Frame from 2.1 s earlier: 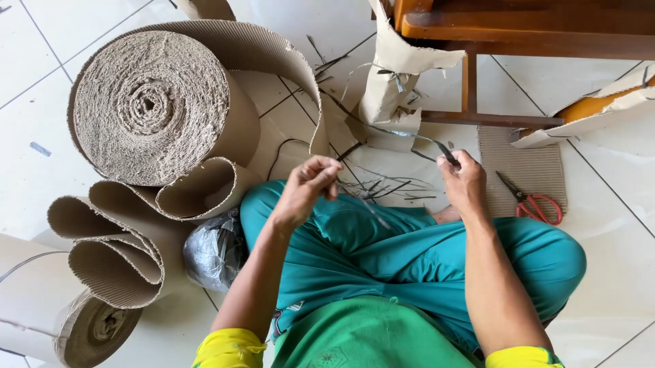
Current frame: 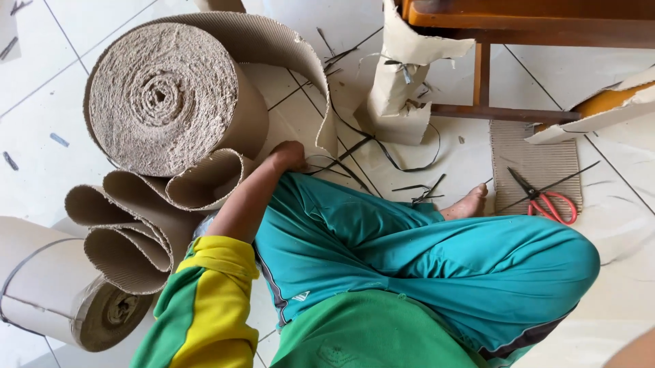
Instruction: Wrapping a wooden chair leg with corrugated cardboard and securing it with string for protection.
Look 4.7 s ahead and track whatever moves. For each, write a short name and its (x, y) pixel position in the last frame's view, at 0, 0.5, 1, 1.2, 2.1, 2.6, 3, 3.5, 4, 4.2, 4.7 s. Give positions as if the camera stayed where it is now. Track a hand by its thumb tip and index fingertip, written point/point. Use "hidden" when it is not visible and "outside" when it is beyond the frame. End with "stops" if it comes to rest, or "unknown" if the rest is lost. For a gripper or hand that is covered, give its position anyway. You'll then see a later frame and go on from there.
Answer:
black plastic string: (333, 164) (342, 154) (344, 123) (220, 161) (410, 228) (381, 160) (385, 160) (385, 146) (383, 215) (387, 216) (398, 175)
left hand: (306, 166)/(299, 160) (325, 162)/(326, 167) (210, 103)/(214, 112) (170, 104)/(178, 114) (401, 201)/(402, 174) (387, 156)/(403, 152) (390, 171)/(405, 178) (300, 156)/(318, 158) (210, 202)/(178, 194) (340, 182)/(322, 154) (408, 154)/(412, 153)

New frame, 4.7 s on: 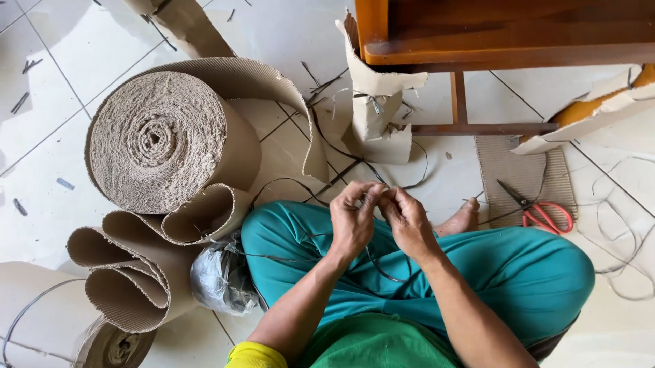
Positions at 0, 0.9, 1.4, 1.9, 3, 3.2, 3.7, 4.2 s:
black plastic string: (374, 204) (368, 120) (366, 125) (358, 137) (358, 144) (360, 145) (359, 156) (352, 149)
left hand: (379, 185)/(384, 183) (352, 85)/(365, 93) (359, 100)/(361, 110) (354, 126)/(356, 138) (364, 151)/(363, 163) (357, 154)/(358, 156) (356, 151)/(358, 160) (344, 150)/(353, 156)
right hand: (382, 198)/(374, 204) (385, 104)/(375, 102) (381, 112)/(379, 106) (371, 127)/(377, 121) (360, 147)/(363, 147) (366, 144)/(364, 148) (361, 169)/(356, 173) (364, 150)/(359, 142)

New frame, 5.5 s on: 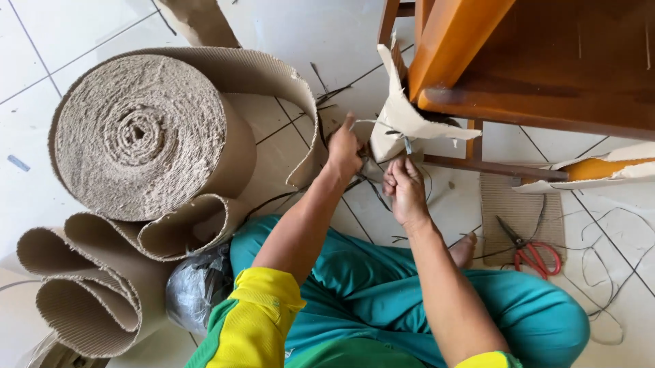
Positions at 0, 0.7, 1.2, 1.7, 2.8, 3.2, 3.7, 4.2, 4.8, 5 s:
black plastic string: (375, 169) (367, 167) (367, 166) (370, 164) (368, 171) (370, 172) (373, 167) (369, 175) (371, 191) (372, 184)
left hand: (350, 107)/(344, 122) (357, 136)/(356, 142) (366, 156)/(357, 168) (364, 165)/(357, 180) (362, 176)/(366, 170) (369, 181)/(371, 176) (350, 165)/(350, 169) (349, 144)/(352, 148) (374, 169)/(376, 179) (373, 170)/(374, 183)
right hand: (398, 156)/(390, 172) (386, 164)/(376, 165) (373, 169)/(369, 185) (385, 179)/(377, 195) (380, 192)/(370, 168) (373, 170)/(372, 167) (416, 169)/(411, 170) (392, 169)/(388, 176) (368, 208)/(364, 216) (472, 232)/(469, 223)

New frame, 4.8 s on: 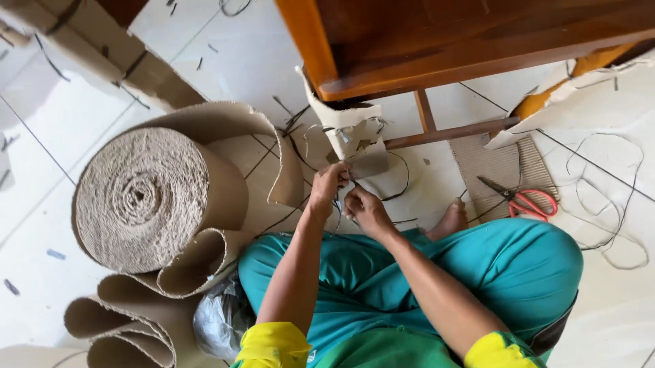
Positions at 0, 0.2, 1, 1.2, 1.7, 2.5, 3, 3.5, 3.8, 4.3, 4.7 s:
black plastic string: (348, 181) (346, 173) (362, 162) (357, 161) (344, 160) (329, 167) (330, 178) (318, 190) (320, 198) (353, 198) (385, 206)
red-handled scissors: (516, 197) (516, 197) (516, 197) (516, 197) (519, 192) (421, 209) (356, 185) (571, 200) (552, 197) hidden hidden
left hand: (344, 160)/(351, 169) (342, 162)/(347, 173) (366, 139)/(360, 118) (363, 142)/(359, 119) (348, 167)/(340, 157) (326, 176)/(335, 179) (326, 180)/(334, 183) (323, 196)/(330, 187) (321, 194)/(326, 187) (342, 190)/(372, 194) (373, 191)/(390, 199)
right hand: (350, 196)/(348, 204) (442, 186)/(438, 179) (543, 220)/(559, 200) (526, 221)/(538, 194) (524, 218)/(534, 186) (410, 220)/(409, 200) (356, 196)/(357, 182) (558, 203)/(563, 194) (568, 225)/(570, 217) (429, 215)/(424, 195) (397, 197)/(393, 202)

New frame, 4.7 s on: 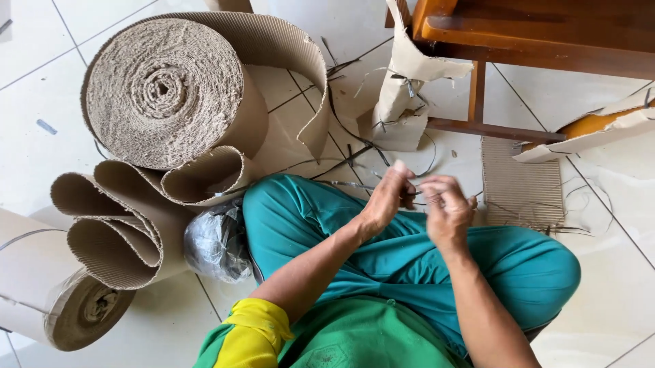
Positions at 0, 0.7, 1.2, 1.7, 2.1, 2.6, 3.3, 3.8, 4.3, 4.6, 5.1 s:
black plastic string: (411, 187) (455, 184) (375, 141) (382, 130) (378, 129) (380, 133) (381, 137) (381, 134) (378, 137) (371, 144) (379, 135)
left hand: (404, 169)/(414, 183) (310, 156)/(316, 158) (369, 141)/(355, 115) (392, 125)/(385, 103) (372, 127)/(382, 102) (388, 100)/(392, 108) (388, 95)/(390, 106) (370, 103)/(373, 115) (374, 126)/(375, 139) (369, 131)/(374, 144) (377, 141)/(377, 146)
right hand: (429, 181)/(423, 185) outside/(650, 208) (480, 166)/(474, 161) (391, 127)/(391, 119) (384, 128)/(384, 137) (393, 125)/(395, 138) (396, 122)/(394, 126) (396, 130)/(395, 128) (374, 158)/(368, 157) (370, 165)/(366, 168) (383, 136)/(381, 137)

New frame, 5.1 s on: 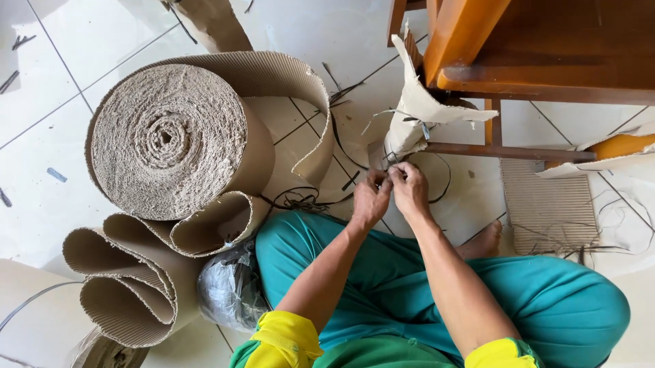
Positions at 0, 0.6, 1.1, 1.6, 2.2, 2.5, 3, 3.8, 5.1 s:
left hand: (387, 176)/(387, 180) (379, 175)/(377, 185) (378, 170)/(385, 175) (389, 171)/(389, 177) (368, 133)/(368, 146) (376, 128)/(377, 132) (379, 146)/(377, 156) (378, 165)/(369, 172) (397, 166)/(391, 139)
right hand: (393, 169)/(391, 170) (389, 189)/(383, 192) (398, 172)/(396, 165) (399, 166)/(397, 173) (423, 159)/(417, 168) (411, 162)/(406, 174) (409, 168)/(401, 169) (396, 170)/(400, 183) (394, 181)/(405, 160)

